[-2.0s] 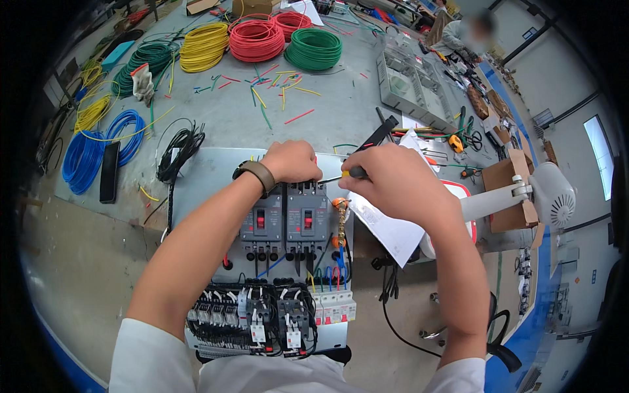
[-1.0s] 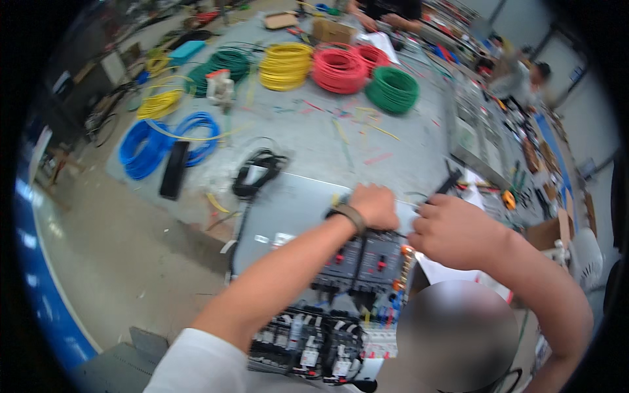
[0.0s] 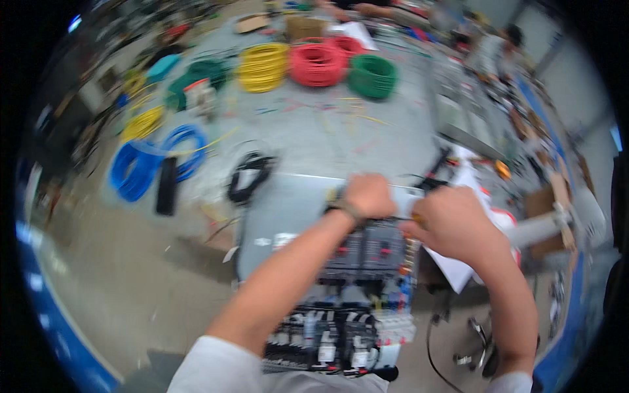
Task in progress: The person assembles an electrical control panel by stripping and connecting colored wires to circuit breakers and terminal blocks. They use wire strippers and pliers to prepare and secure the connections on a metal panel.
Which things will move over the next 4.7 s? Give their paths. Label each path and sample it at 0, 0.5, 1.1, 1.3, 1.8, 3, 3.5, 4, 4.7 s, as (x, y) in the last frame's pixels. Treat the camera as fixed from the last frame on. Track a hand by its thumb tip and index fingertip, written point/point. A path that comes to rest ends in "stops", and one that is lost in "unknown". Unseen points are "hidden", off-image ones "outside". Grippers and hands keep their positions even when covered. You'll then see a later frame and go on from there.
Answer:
left hand: (385, 207)/(379, 202) (390, 213)/(381, 210) (390, 208)/(377, 201) (388, 208)/(377, 203) (385, 204)/(373, 201) (389, 205)/(381, 204) (395, 207)/(382, 203) (398, 201)/(381, 199) (396, 199)/(384, 204)
right hand: (412, 229)/(433, 228) (434, 231)/(441, 224) (417, 233)/(422, 226) (415, 233)/(421, 226) (407, 224)/(411, 220) (434, 233)/(441, 231) (417, 221)/(423, 216) (422, 207)/(427, 209) (417, 229)/(434, 222)

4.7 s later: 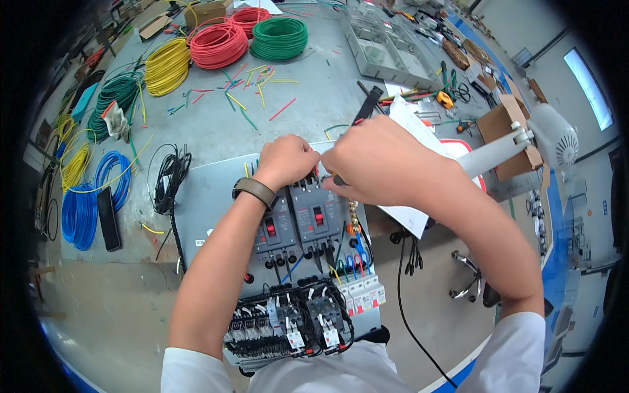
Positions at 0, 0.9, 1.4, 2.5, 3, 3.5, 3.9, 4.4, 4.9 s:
black and yellow screwdriver: (336, 179) (344, 189) hidden (324, 183) (325, 178) (319, 187) (313, 172) (304, 151) (295, 128)
left hand: (315, 156)/(306, 165) (305, 143)/(302, 158) (308, 144)/(302, 159) (297, 139)/(299, 143) (285, 170)/(291, 163) (284, 173)/(294, 175) (287, 173)/(292, 171) (287, 172)/(288, 168) (285, 163)/(277, 156)
right hand: (335, 184)/(355, 170) (343, 177)/(348, 167) (345, 182)/(352, 180) (327, 175)/(334, 169) (318, 168)/(334, 161) (315, 174)/(323, 167) (307, 184)/(315, 177) (304, 176)/(304, 169) (304, 129)/(313, 117)

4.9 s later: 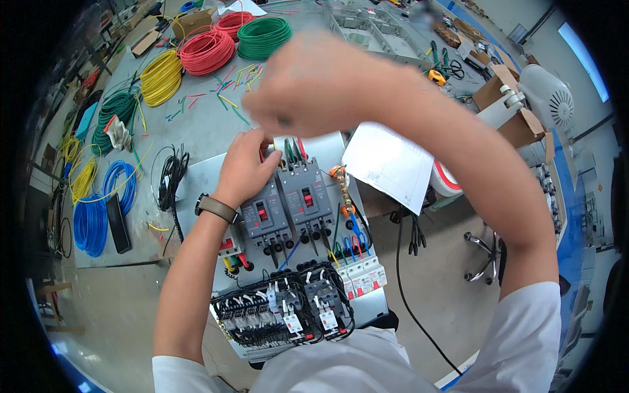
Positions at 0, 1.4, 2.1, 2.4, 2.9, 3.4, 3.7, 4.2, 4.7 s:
black and yellow screwdriver: (283, 120) (400, 109) stops
metal control panel with breakers: (285, 251) (285, 251) (288, 238) (281, 240) (272, 227) (272, 219) (272, 221) (273, 219) (261, 202)
white paper sheet: (391, 165) (393, 142) (385, 144) stops
left hand: (276, 154)/(268, 149) (197, 318)/(201, 315) (226, 337)/(246, 337) (217, 341)/(241, 345) (208, 335)/(228, 330) (205, 324)/(224, 316) (205, 326)/(224, 319) (212, 333)/(219, 324) (194, 324)/(194, 318)
right hand: (277, 117)/(285, 104) (373, 177)/(367, 173) (396, 271)/(384, 271) (394, 272)/(381, 268) (384, 261)/(375, 264) (373, 261)/(368, 265) (371, 264)/(368, 273) (387, 279)/(385, 275) (363, 149)/(359, 167)

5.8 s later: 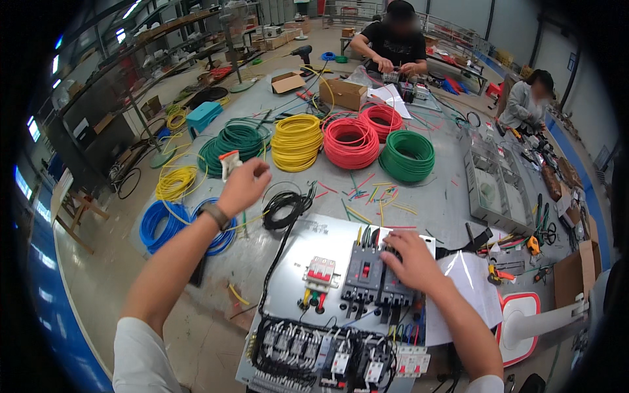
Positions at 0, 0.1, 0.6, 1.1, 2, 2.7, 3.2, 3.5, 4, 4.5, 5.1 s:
long yellow wire: hidden hidden (284, 133) (317, 174) (250, 192) (335, 253) (349, 327) (338, 341) (327, 315) (337, 319) (388, 303)
left hand: (269, 175)/(267, 170) (275, 147)/(270, 142) (288, 135)/(280, 137) (304, 186)/(293, 188) (179, 214)/(162, 223) (181, 297)/(166, 305) (300, 333)/(287, 330) (312, 340)/(293, 342) (297, 326)/(271, 338) (313, 328)/(304, 325) (288, 332)/(285, 332)
right hand: (386, 257)/(389, 242) (384, 258)/(386, 245) (388, 261)/(385, 247) (384, 251)/(385, 231) (330, 193)/(343, 193) (462, 200)/(468, 190) (406, 330)/(425, 312) (380, 343)/(397, 332) (374, 310)/(393, 305) (379, 313)/(376, 303) (434, 287)/(426, 285)

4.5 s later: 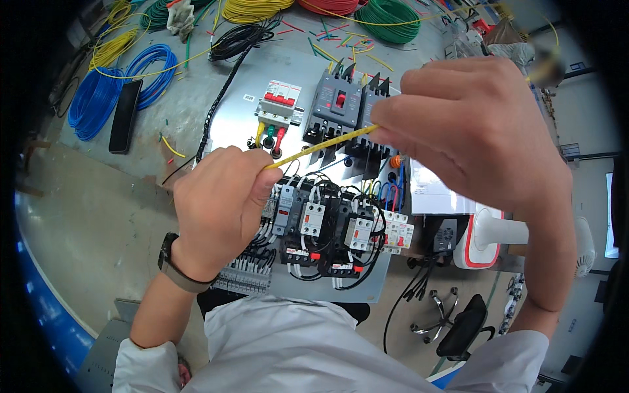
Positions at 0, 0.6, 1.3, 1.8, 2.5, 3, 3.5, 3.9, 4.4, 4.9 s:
long yellow wire: (322, 145) (386, 142) (388, 145) (374, 148) (381, 150) (386, 150) (347, 158) (367, 150) (364, 159) (355, 163)
left hand: (278, 171)/(263, 167) (237, 188)/(232, 190) (252, 231)/(245, 231) (254, 236)/(245, 236) (253, 236)/(246, 236) (246, 229)/(242, 229) (335, 165)/(339, 159) (337, 163)/(336, 162) (320, 172)/(318, 175) (311, 176)/(309, 178)
right hand: (395, 136)/(396, 115) (455, 125)/(446, 120) (442, 132)/(444, 134) (395, 146)/(400, 147) (408, 146)/(410, 139) (435, 141)/(432, 136) (374, 164)/(383, 155) (410, 157)/(409, 149) (421, 162)/(414, 155) (410, 164)/(407, 158)

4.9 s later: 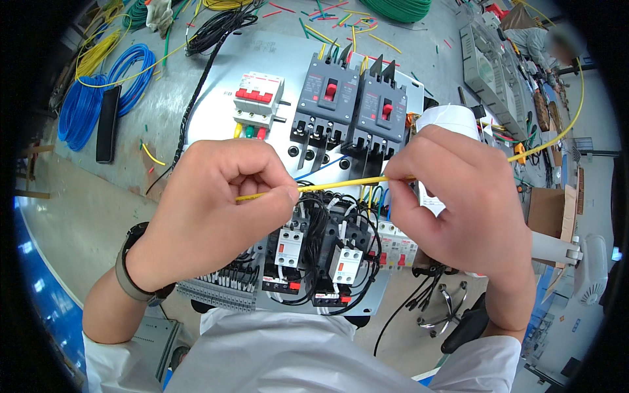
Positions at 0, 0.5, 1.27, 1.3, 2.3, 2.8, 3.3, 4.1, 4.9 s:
long yellow wire: (340, 184) (352, 167) (356, 193) (355, 193) (367, 200) (376, 194) (351, 186) (329, 260) (322, 87)
left hand: (285, 199)/(282, 203) (329, 172)/(332, 165) (307, 181)/(302, 179) (307, 180)/(302, 178) (314, 183)/(310, 184) (316, 181)/(311, 182) (227, 181)/(223, 170) (305, 253)/(320, 242) (200, 258)/(202, 258)
right hand: (415, 184)/(411, 178) (378, 175)/(377, 169) (419, 221)/(425, 214) (418, 222)/(423, 215) (443, 206)/(440, 206) (453, 198)/(450, 194) (471, 192)/(475, 189) (350, 259)/(372, 254) (520, 205)/(522, 198)

